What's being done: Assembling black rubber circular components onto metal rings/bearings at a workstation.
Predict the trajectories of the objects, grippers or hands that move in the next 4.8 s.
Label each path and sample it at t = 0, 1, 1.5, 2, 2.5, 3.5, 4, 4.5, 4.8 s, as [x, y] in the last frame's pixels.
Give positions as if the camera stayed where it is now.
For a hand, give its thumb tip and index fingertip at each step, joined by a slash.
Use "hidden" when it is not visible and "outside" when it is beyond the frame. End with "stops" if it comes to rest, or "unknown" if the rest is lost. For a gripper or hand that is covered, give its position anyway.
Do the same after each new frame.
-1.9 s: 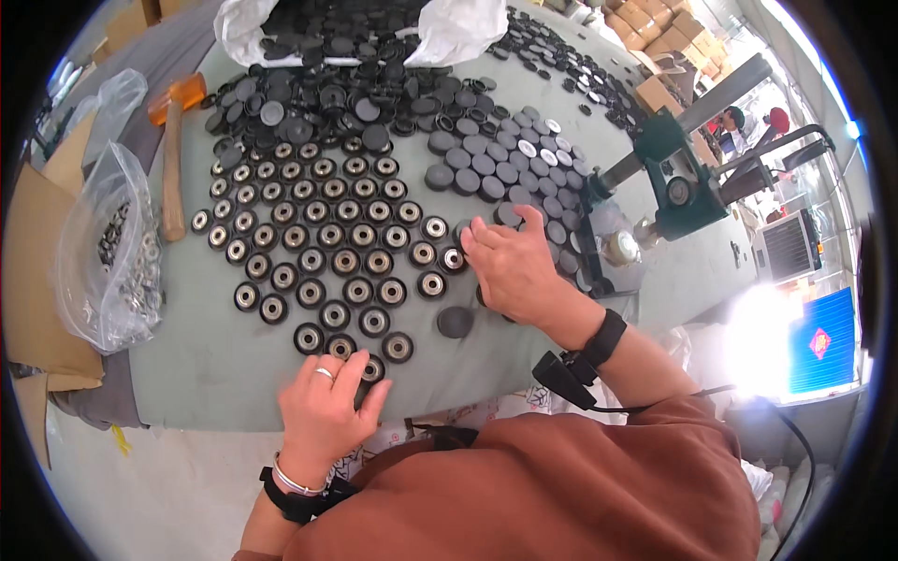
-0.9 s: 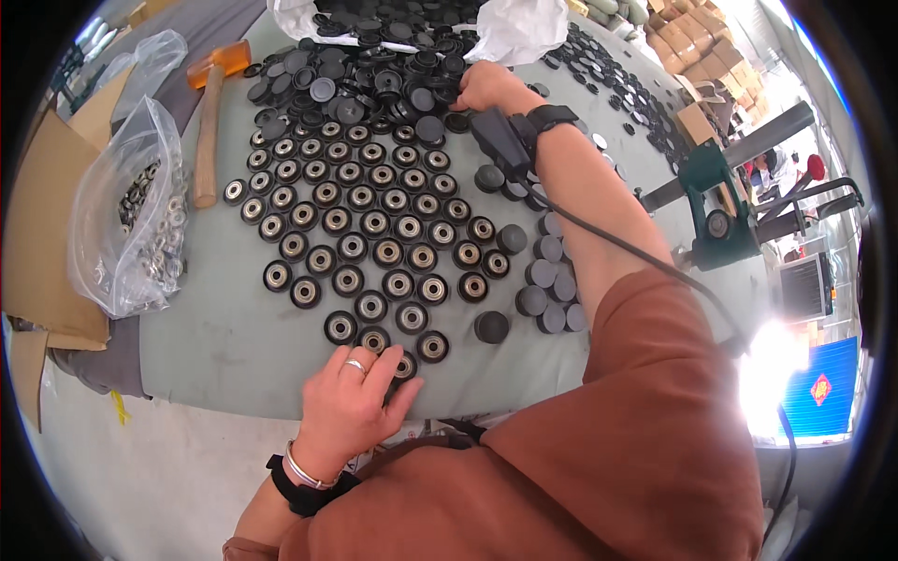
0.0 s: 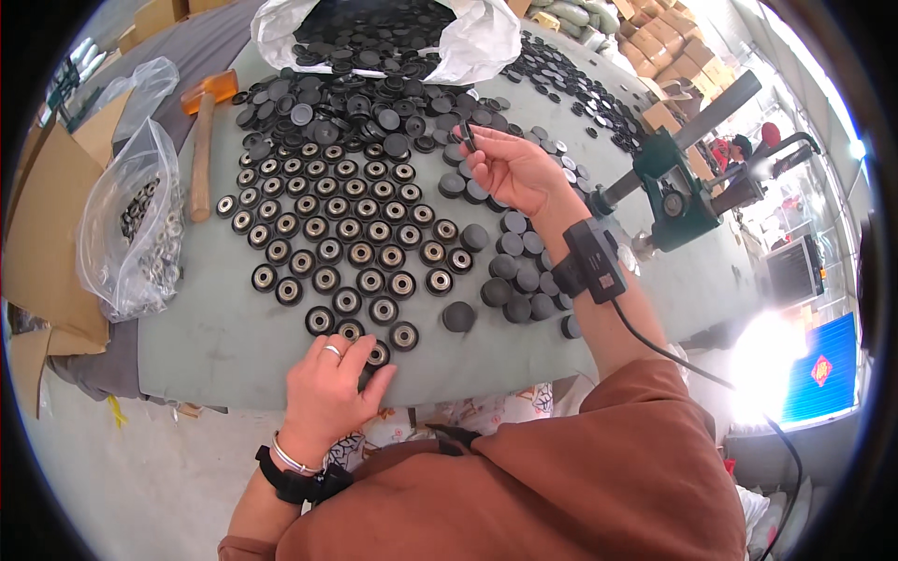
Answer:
black round cap: [467, 136] [462, 250] [461, 249] [483, 245] hidden hidden hidden hidden hidden
black round cap: hidden hidden hidden hidden [420, 121] [448, 224] [467, 208] stops
black round cap: hidden hidden hidden hidden hidden hidden hidden [432, 174] [435, 250]
right hand: [478, 133]/[461, 128] [476, 269]/[466, 250] [475, 279]/[462, 258] [482, 262]/[490, 259] [417, 127]/[426, 105] [461, 250]/[448, 229] [458, 184]/[461, 184] [439, 181]/[440, 169] [455, 268]/[437, 251]

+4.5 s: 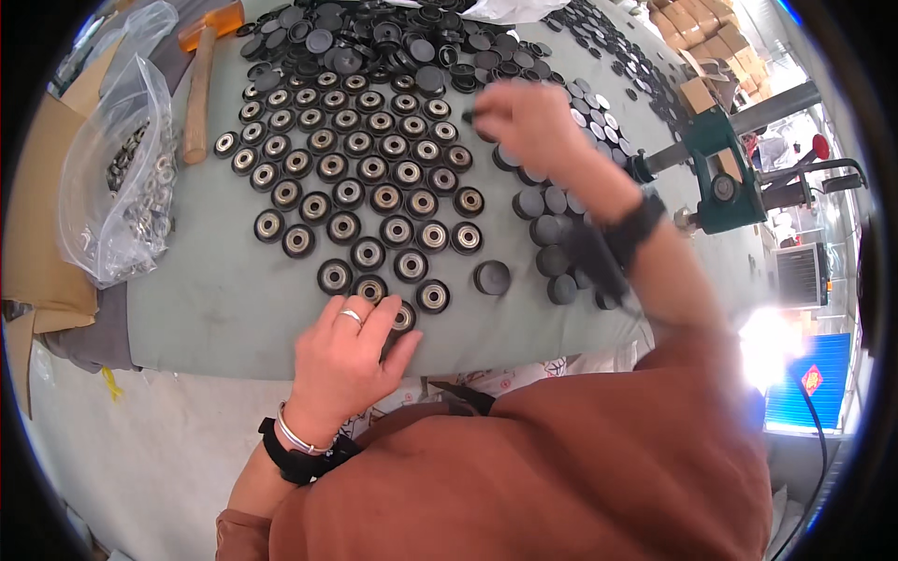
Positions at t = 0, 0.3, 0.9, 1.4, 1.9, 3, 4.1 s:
black round cap: [473, 115] [474, 200] stops
capped black wheel: [491, 278] [491, 278] [491, 278] [491, 278] [530, 261] [534, 260] hidden
black round cap: hidden hidden hidden hidden hidden [475, 81] [467, 231]
right hand: [481, 124]/[482, 110] [493, 222]/[476, 202] [500, 228]/[490, 221] [546, 301]/[571, 283] [523, 274]/[527, 245] [476, 79]/[483, 61] [487, 265]/[466, 239]

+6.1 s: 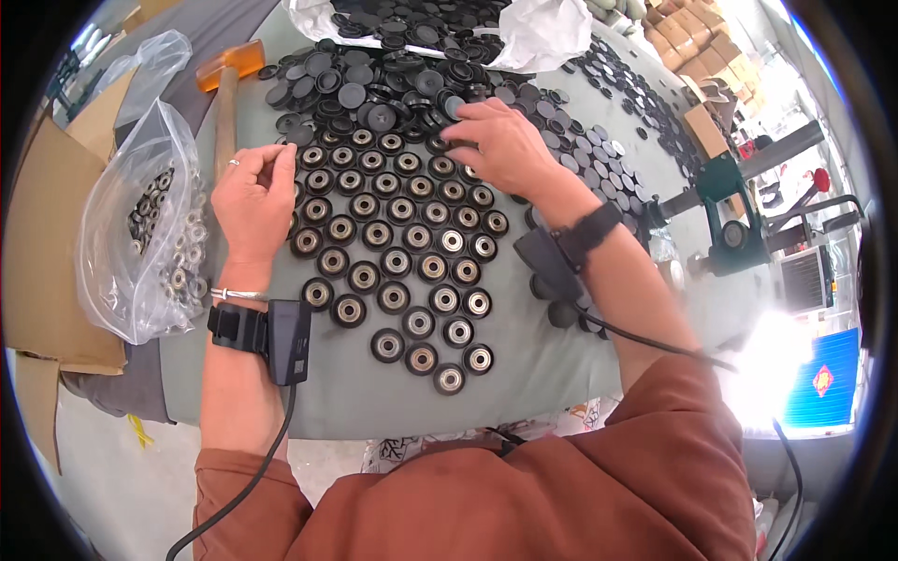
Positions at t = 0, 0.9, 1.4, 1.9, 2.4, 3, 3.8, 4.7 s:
black round cap: hidden [471, 134] [506, 135] [476, 170] [474, 169] hidden hidden hidden
right hand: [463, 146]/[455, 128] [475, 150]/[477, 136] [508, 143]/[512, 129] [476, 166]/[477, 158] [473, 164]/[488, 166] [499, 153]/[498, 145] [477, 141]/[486, 145] [475, 173]/[477, 165]

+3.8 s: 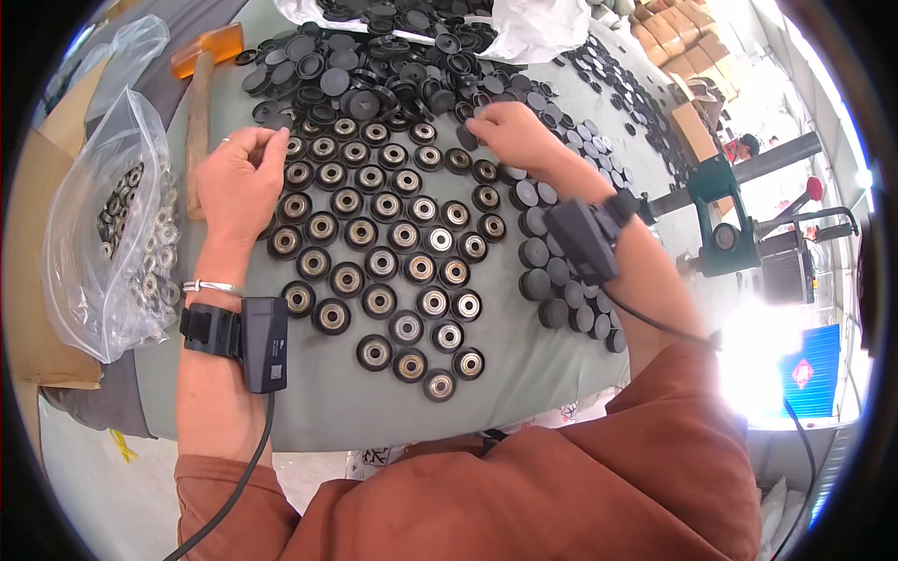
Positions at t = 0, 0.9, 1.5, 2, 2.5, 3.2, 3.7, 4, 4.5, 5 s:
black round cap: hidden [457, 158] [471, 140] hidden hidden hidden hidden hidden hidden hidden
black round cap: hidden hidden hidden [416, 75] [486, 167] stops
right hand: [466, 131]/[475, 135] [464, 165]/[467, 156] [478, 156]/[470, 147] [418, 81]/[418, 68] [497, 171]/[494, 165] [506, 186]/[488, 173] [515, 202]/[487, 172] [504, 183]/[482, 166] [495, 170]/[508, 159] [487, 221]/[478, 194]

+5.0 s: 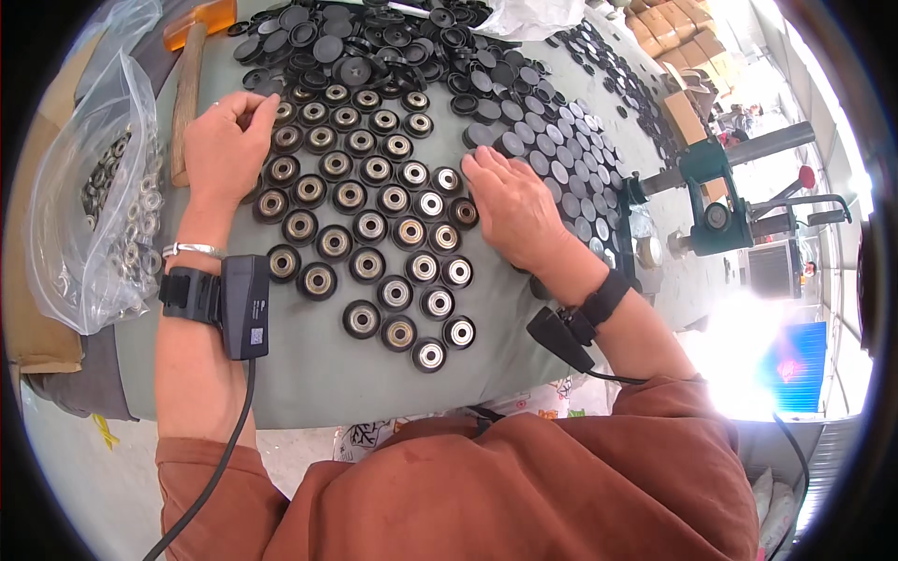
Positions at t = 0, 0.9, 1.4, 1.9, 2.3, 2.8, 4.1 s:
black round cap: hidden hidden [438, 39] [483, 198] [483, 192] hidden hidden
left hand: [273, 104]/[264, 111] [277, 113]/[271, 120] [283, 101]/[275, 109] [276, 104]/[267, 113] [274, 104]/[265, 112] [277, 116]/[270, 126] [285, 125]/[279, 136]
right hand: [478, 193]/[470, 166] [475, 117]/[471, 107] [428, 52]/[451, 44] [509, 223]/[497, 192] [501, 224]/[491, 183] [476, 141]/[486, 145] [455, 234]/[450, 197]

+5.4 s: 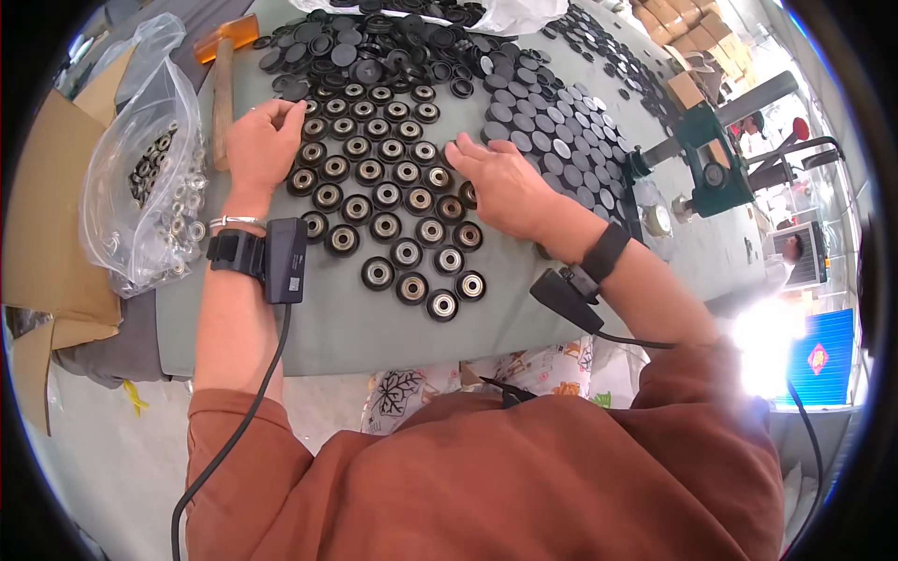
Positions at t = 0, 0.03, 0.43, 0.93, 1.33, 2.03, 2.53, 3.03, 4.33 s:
black round cap: [452, 154] [452, 155] [454, 152] [475, 151] [486, 138] hidden hidden hidden hidden
black round cap: hidden hidden hidden hidden hidden [427, 113] [427, 118] [498, 147] hidden
right hand: [480, 192]/[452, 150] [482, 191]/[452, 151] [469, 147]/[464, 143] [484, 166]/[470, 146] [456, 97]/[456, 91] [434, 113]/[431, 103] [440, 137]/[427, 111] [464, 91]/[474, 94] [429, 100]/[427, 95]

